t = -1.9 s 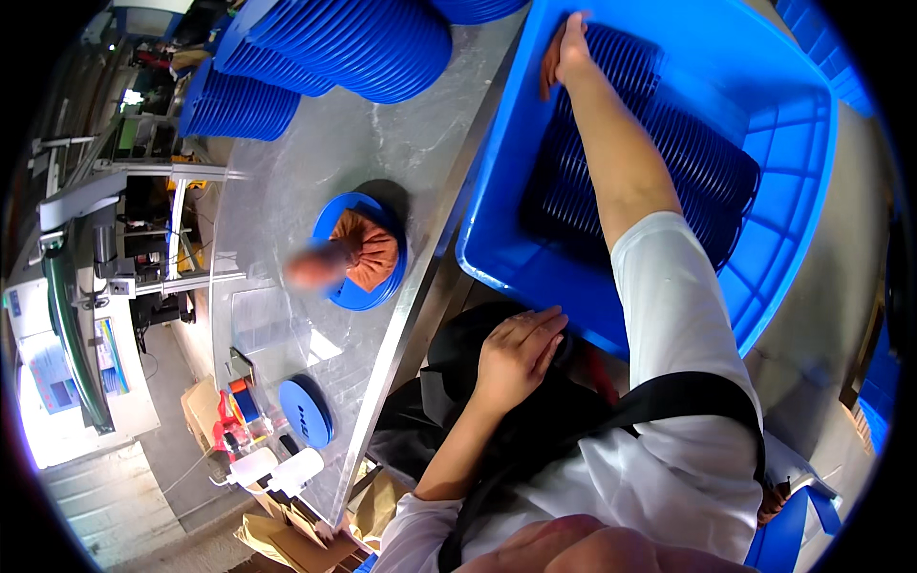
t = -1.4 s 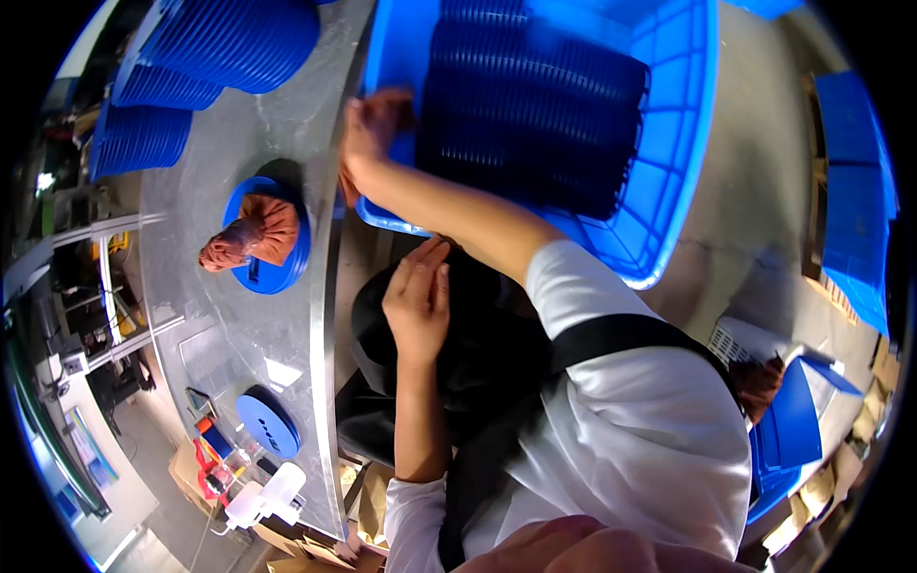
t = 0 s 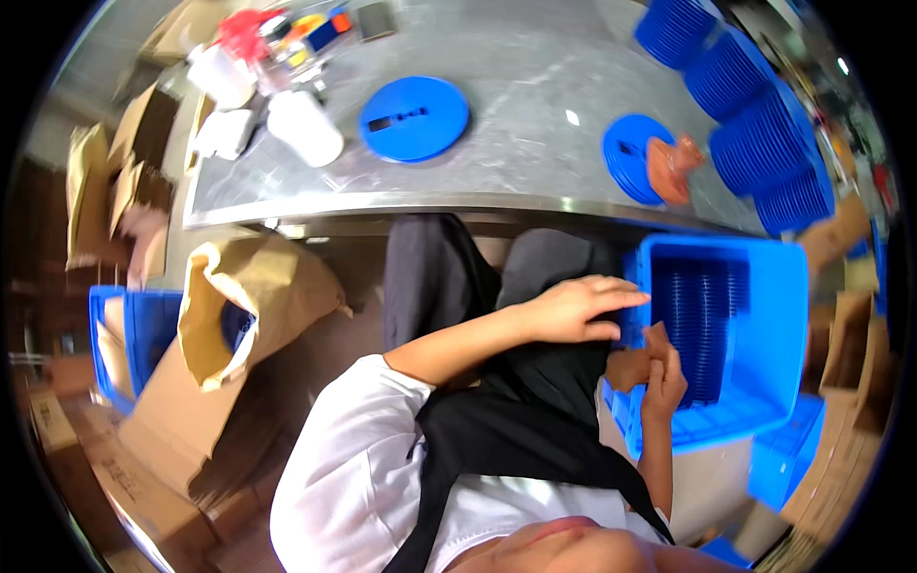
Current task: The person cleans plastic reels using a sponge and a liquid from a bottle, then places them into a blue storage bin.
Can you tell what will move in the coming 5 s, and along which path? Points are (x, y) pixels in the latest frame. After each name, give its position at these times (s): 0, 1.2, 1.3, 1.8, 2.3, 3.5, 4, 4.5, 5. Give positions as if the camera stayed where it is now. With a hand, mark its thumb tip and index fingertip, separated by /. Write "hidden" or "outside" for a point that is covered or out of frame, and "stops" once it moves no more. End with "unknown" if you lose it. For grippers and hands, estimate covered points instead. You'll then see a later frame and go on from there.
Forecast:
brown cloth rag: (635, 361) (247, 172) stops
single blue plastic reel: (414, 119) (464, 169) (488, 195) (630, 258) (687, 314) (752, 319) (747, 312) hidden hidden
left hand: (615, 337)/(644, 298) (415, 209)/(402, 198) (434, 219)/(427, 202) (570, 246)/(572, 221) (651, 277)/(656, 260) (663, 295)/(657, 283) (669, 308)/(662, 299) (684, 346)/(687, 340) (688, 545)/(698, 536)
right hand: (657, 359)/(657, 338) (525, 183)/(530, 191) (552, 207)/(556, 214) (660, 299)/(651, 297) (685, 353)/(678, 348) (763, 327)/(756, 336) (759, 314)/(753, 318) (743, 306)/(740, 318) (672, 281)/(673, 278)

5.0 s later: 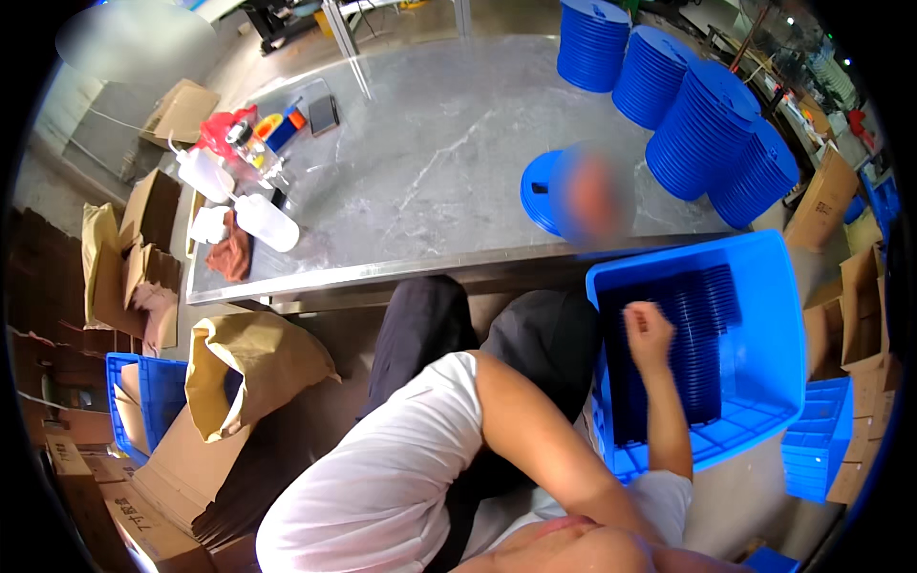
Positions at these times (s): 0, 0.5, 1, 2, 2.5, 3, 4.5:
stack of blue reels: hidden hidden hidden outside hidden outside (573, 88)
stack of blue reels: hidden hidden hidden hidden hidden outside (562, 148)
left hand: outside (533, 323)/(579, 311) (538, 91)/(560, 98) unknown
right hand: (627, 315)/(629, 311) (518, 362)/(525, 357) (508, 363)/(503, 352) unknown

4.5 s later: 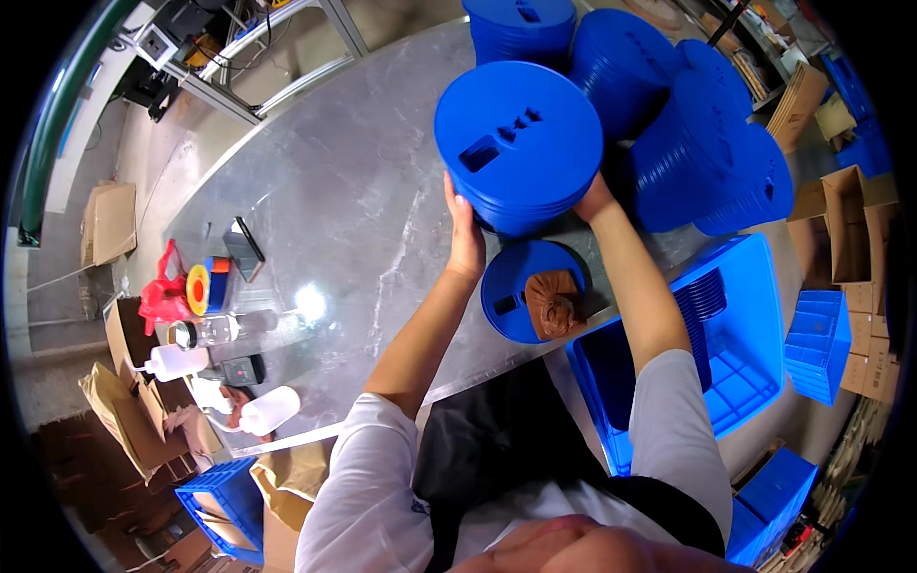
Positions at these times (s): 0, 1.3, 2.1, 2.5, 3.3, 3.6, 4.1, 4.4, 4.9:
brown cloth-wrapped sponge with handle: (553, 304) (501, 374) (383, 430) (386, 433) (499, 388) (629, 311) (577, 314) (679, 266) (628, 60)
white squeeze bottle: (269, 410) (268, 406) (392, 496) (408, 501) (266, 428) (257, 404) (261, 419) stops
stack of blue reels: (517, 140) (542, 164) stops
short stack of blue reels: (530, 291) (530, 291) (530, 291) (530, 291) (530, 291) (530, 291) (531, 299) (595, 244) (542, 112)
left hand: (453, 195)/(457, 170) (301, 375)/(252, 385) (422, 485)/(388, 462) (433, 493)/(403, 470) (280, 409)/(242, 420) (266, 382)/(237, 405) (493, 285)/(462, 264) (517, 257)/(461, 204) (479, 123)/(433, 115)
right hand: (577, 144)/(553, 136) (517, 337)/(499, 316) (387, 402)/(380, 391) (386, 400)/(373, 391) (516, 345)/(488, 332) (642, 288)/(632, 265) (596, 298)/(576, 269) (707, 240)/(669, 170) (649, 40)/(605, 25)

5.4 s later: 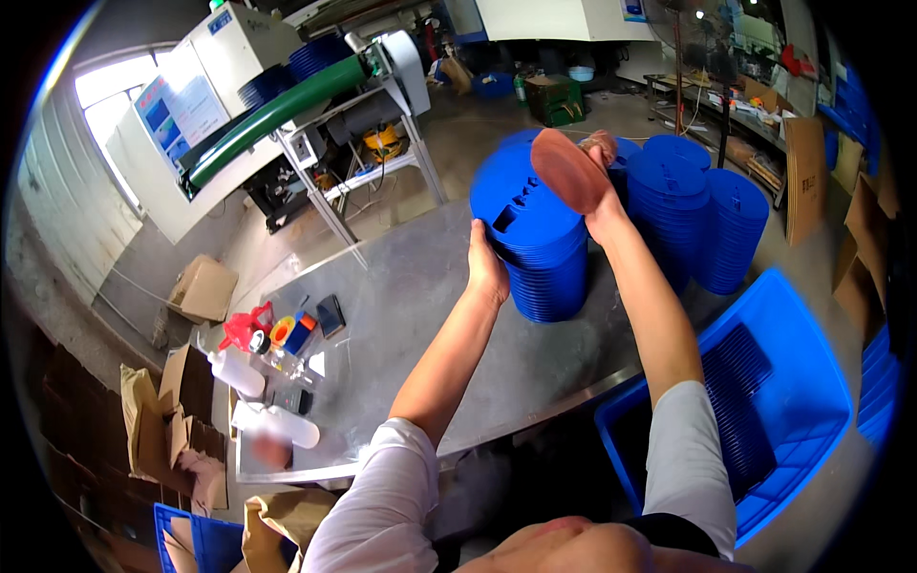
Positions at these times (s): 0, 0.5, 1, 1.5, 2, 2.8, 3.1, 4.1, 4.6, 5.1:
brown cloth-wrapped sponge with handle: (573, 169) (543, 433) (528, 441) (495, 451) (500, 430) (533, 421) (537, 420) (516, 448) (346, 545) (521, 439)
short stack of blue reels: (527, 201) (472, 442) (451, 469) (455, 481) (457, 477) (442, 476) (430, 480) (422, 481) (441, 485) (433, 492)
left hand: (477, 218)/(490, 214) (430, 455)/(440, 430) (427, 484)/(411, 454) (443, 499)/(428, 472) (442, 497)/(437, 471) (418, 494)/(418, 470) (412, 496)/(412, 467) (428, 493)/(418, 464) (434, 489)/(413, 459) (424, 507)/(414, 481)
right hand: (600, 152)/(573, 156) (570, 424)/(534, 399) (548, 435)/(525, 416) (490, 459)/(501, 431) (495, 440)/(500, 415) (522, 423)/(529, 408) (526, 419)/(530, 410) (505, 441)/(486, 421) (369, 539)/(345, 525) (506, 462)/(507, 437)

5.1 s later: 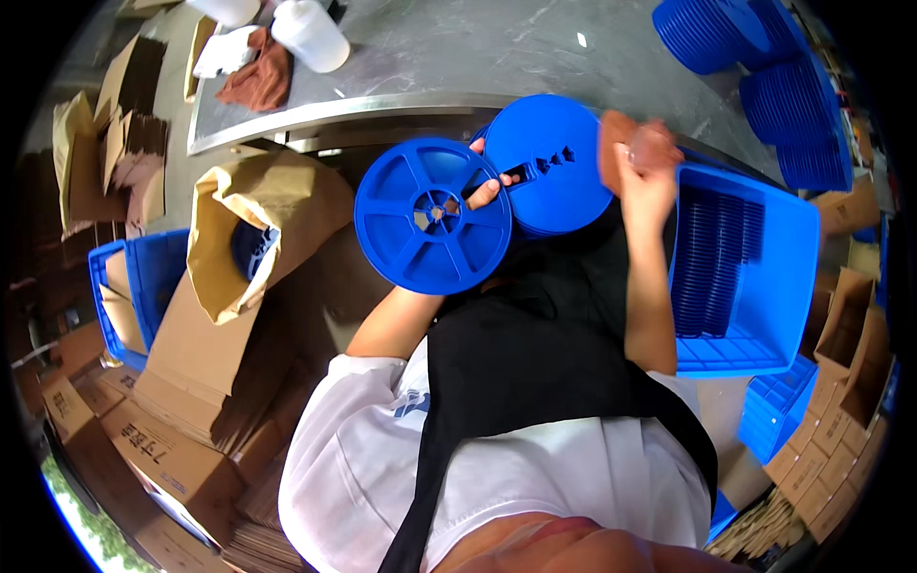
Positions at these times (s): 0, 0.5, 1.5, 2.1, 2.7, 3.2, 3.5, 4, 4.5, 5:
brown cloth-wrapped sponge with handle: (636, 150) (576, 124) (653, 136) (431, 147) (518, 222) (487, 204) (613, 152) (522, 207) (499, 202) (512, 225)
short stack of blue reels: (546, 163) (542, 168) (547, 157) (547, 163) (546, 170) (540, 159) (527, 170) hidden hidden hidden
right hand: (602, 165)/(623, 139) (568, 137)/(583, 105) (650, 131)/(642, 121) (438, 159)/(435, 122) (528, 225)/(532, 205) (500, 202)/(497, 182) (599, 146)/(611, 126) (506, 210)/(521, 176) (498, 203)/(501, 176) (528, 221)/(527, 204)

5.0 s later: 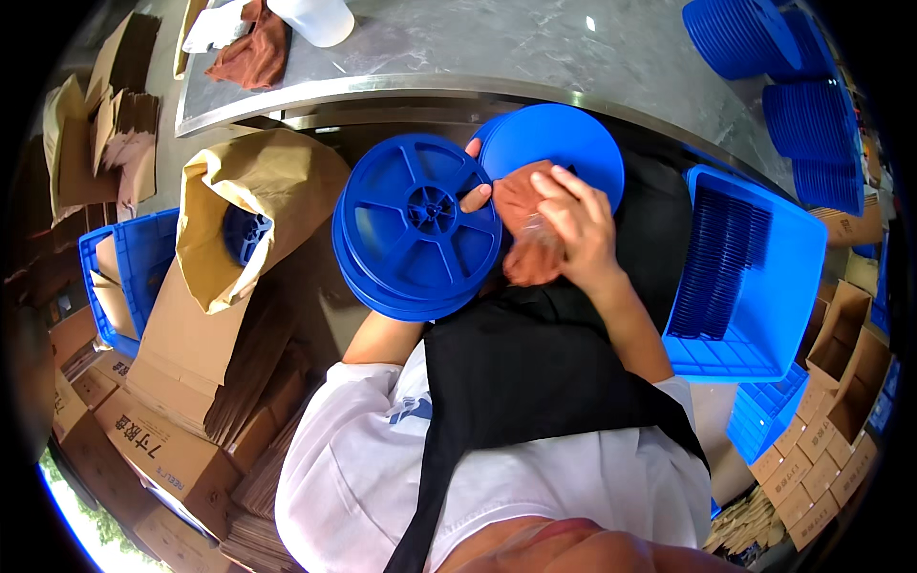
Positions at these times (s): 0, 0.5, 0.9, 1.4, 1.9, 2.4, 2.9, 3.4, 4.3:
brown cloth-wrapped sponge with handle: (530, 222) (495, 206) (644, 142) (509, 272) (585, 210) (564, 208) (501, 243) (637, 135) (559, 219)
right hand: (546, 217)/(548, 201) (512, 200)/(505, 187) (632, 136)/(633, 125) (490, 267)/(504, 243) (575, 204)/(591, 180) (573, 203)/(585, 183) (514, 235)/(509, 231) (631, 131)/(627, 119) (552, 221)/(563, 186)

